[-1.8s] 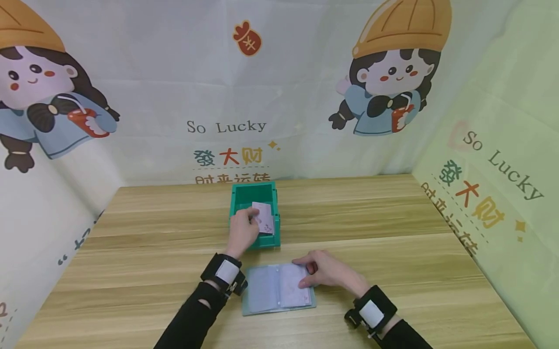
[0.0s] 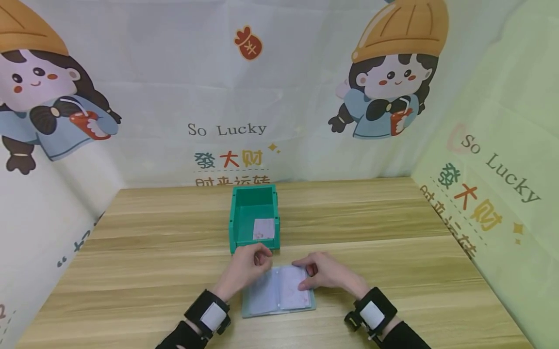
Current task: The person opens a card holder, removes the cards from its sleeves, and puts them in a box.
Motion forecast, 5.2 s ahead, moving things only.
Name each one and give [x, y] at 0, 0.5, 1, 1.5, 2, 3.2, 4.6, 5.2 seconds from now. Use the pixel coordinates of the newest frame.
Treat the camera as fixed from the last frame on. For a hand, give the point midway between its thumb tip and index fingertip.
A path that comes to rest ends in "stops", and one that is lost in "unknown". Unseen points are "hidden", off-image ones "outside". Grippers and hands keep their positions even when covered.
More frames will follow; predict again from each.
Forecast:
left hand: [265, 253] [275, 268] [277, 271] [275, 270] [265, 261] [261, 259] [278, 267] [278, 268]

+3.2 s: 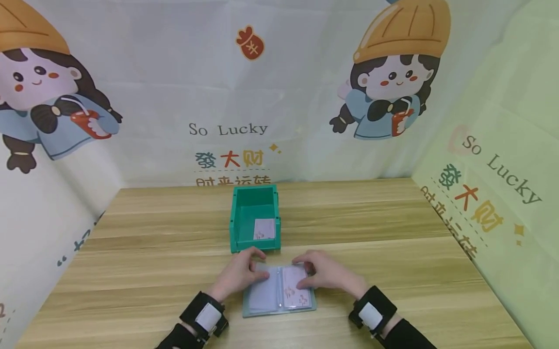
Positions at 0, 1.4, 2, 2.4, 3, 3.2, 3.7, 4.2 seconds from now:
pale pink illustrated card: [296, 287] [296, 287] [295, 288] [294, 288] [291, 287] [287, 287] [278, 287] [267, 280]
left hand: [262, 259] [279, 267] [279, 268] [278, 268] [274, 268] [272, 268] [265, 267] [256, 262]

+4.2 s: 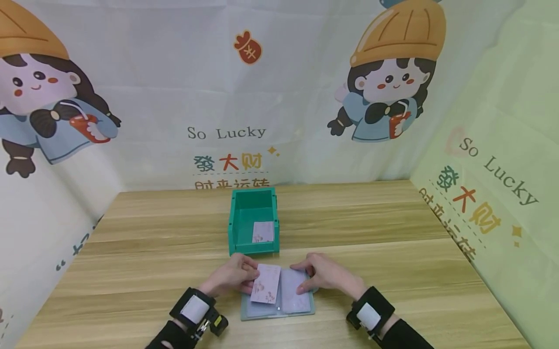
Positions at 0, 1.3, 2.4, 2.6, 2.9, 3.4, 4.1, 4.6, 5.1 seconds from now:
pale pink illustrated card: [266, 283] [258, 224] [263, 230] stops
left hand: [254, 265] [244, 214] [256, 231] [257, 233] [258, 234] [264, 225] [273, 275] stops

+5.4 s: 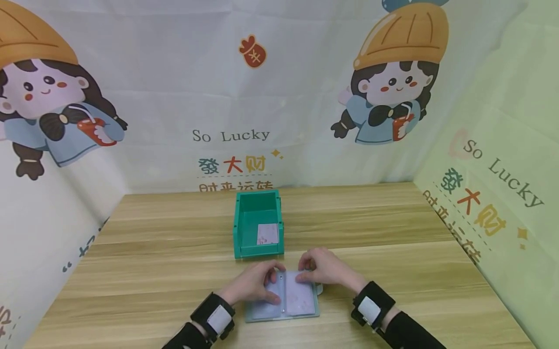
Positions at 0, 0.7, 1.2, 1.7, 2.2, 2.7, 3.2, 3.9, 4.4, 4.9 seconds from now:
left hand: [277, 277] [273, 266] [277, 259] [268, 264] [262, 268] [280, 271] stops
right hand: [290, 269] [288, 275] [282, 279] [281, 276] [294, 274] stops

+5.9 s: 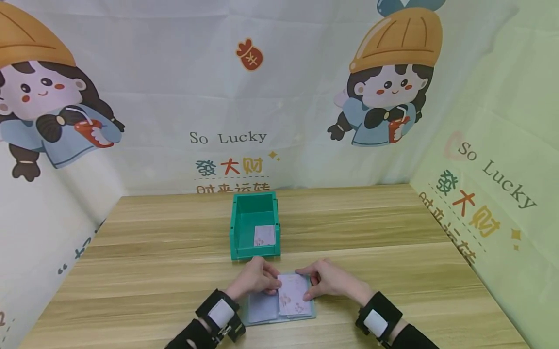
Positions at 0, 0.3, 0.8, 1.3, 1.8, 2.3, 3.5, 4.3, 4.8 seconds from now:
pale pink illustrated card: [291, 295] [285, 295] [277, 295] [264, 289] [259, 267] [258, 241] [264, 230] [266, 235] [265, 235]
left hand: [275, 275] [269, 275] [263, 274] [253, 269] [248, 251] [245, 228] [254, 219] [260, 236] [266, 252]

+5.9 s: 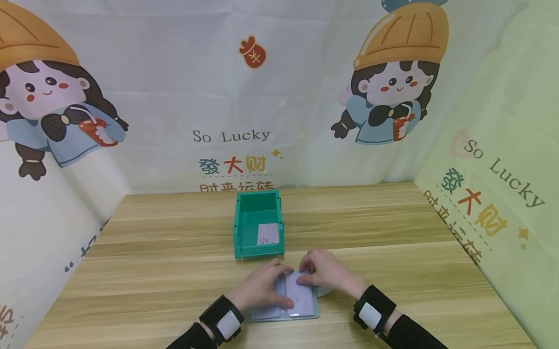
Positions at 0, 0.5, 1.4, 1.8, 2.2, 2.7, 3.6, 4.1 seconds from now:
left hand: [286, 279] [285, 278] [268, 263] [262, 271] [258, 270] [277, 270] stops
right hand: [290, 270] [292, 268] [275, 281] [279, 280] [291, 271] stops

